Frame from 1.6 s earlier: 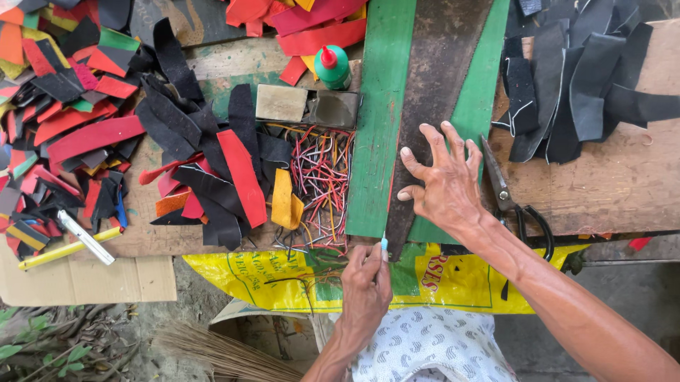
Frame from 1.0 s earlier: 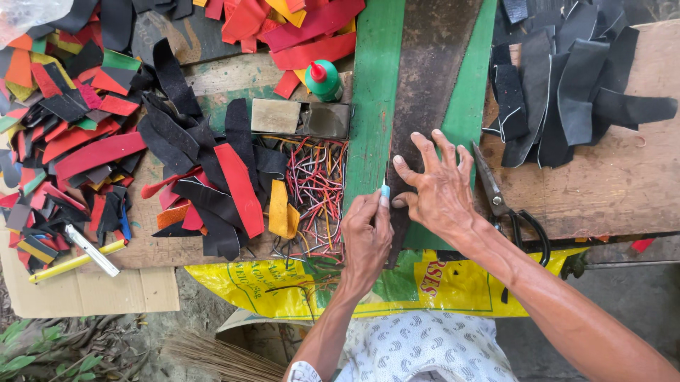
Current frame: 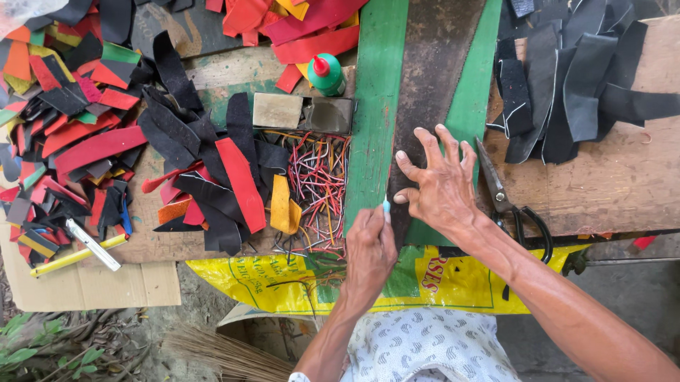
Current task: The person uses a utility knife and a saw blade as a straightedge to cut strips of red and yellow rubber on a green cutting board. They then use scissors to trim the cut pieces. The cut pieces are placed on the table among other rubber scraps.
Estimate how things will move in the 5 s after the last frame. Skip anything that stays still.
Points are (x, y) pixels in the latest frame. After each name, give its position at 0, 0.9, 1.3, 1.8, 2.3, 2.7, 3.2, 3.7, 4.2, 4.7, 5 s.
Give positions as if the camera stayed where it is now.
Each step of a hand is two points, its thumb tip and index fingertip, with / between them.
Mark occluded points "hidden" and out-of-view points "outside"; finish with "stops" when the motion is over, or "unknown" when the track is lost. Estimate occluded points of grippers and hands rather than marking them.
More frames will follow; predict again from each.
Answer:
light blue utility knife: (387, 207) (386, 189) (386, 189) (386, 203) (361, 236) (377, 217) (354, 210) (386, 196) (385, 194) (384, 192) (387, 201)
left hand: (384, 222)/(387, 208) (386, 196)/(387, 187) (386, 197)/(387, 192) (386, 220)/(389, 214) (369, 246)/(365, 233) (383, 218)/(377, 212) (363, 206)/(357, 213) (386, 207)/(388, 197) (385, 205)/(386, 195) (384, 200)/(385, 190) (385, 214)/(389, 204)

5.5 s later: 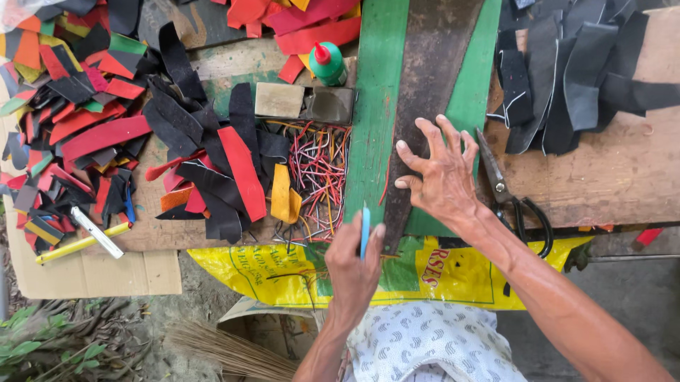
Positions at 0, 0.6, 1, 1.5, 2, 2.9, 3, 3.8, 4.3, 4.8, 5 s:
light blue utility knife: (364, 230) (312, 200) (369, 246) (371, 179) (389, 138) (386, 169) (384, 191) (388, 139) (385, 176) (386, 141) (387, 140)
rusty saw blade: (427, 93) (425, 92) (431, 83) (427, 98) (429, 83) (429, 80) (428, 80) (427, 85) stops
left hand: (377, 232)/(365, 213) (326, 196)/(306, 182) (384, 247)/(373, 243) (371, 190)/(376, 177) (389, 148)/(393, 140) (385, 181)/(387, 171) (382, 199)/(386, 190) (387, 149)/(390, 141) (384, 188)/(386, 178) (384, 149)/(387, 141) (385, 149)/(390, 140)
right hand: (399, 186)/(400, 151) (398, 186)/(398, 150) (401, 181)/(401, 144) (398, 171)/(397, 130) (404, 170)/(401, 125) stops

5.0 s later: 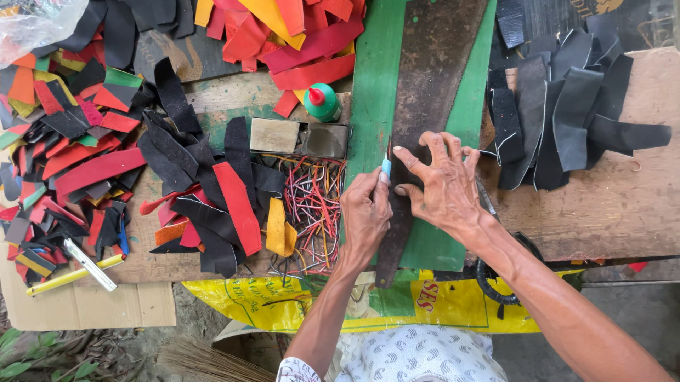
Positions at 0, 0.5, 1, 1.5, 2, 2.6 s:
light blue utility knife: (386, 168) (388, 169) (376, 203) (386, 166) (384, 205) (346, 259)
left hand: (384, 177)/(389, 167) (386, 179)/(389, 174) (375, 214)/(374, 200) (385, 173)/(387, 162) (382, 214)/(384, 213) (359, 265)/(345, 243)
right hand: (402, 192)/(397, 153) (404, 193)/(397, 152) (401, 192)/(397, 152) (402, 191)/(396, 152) (401, 190)/(397, 150) (433, 165)/(436, 137)

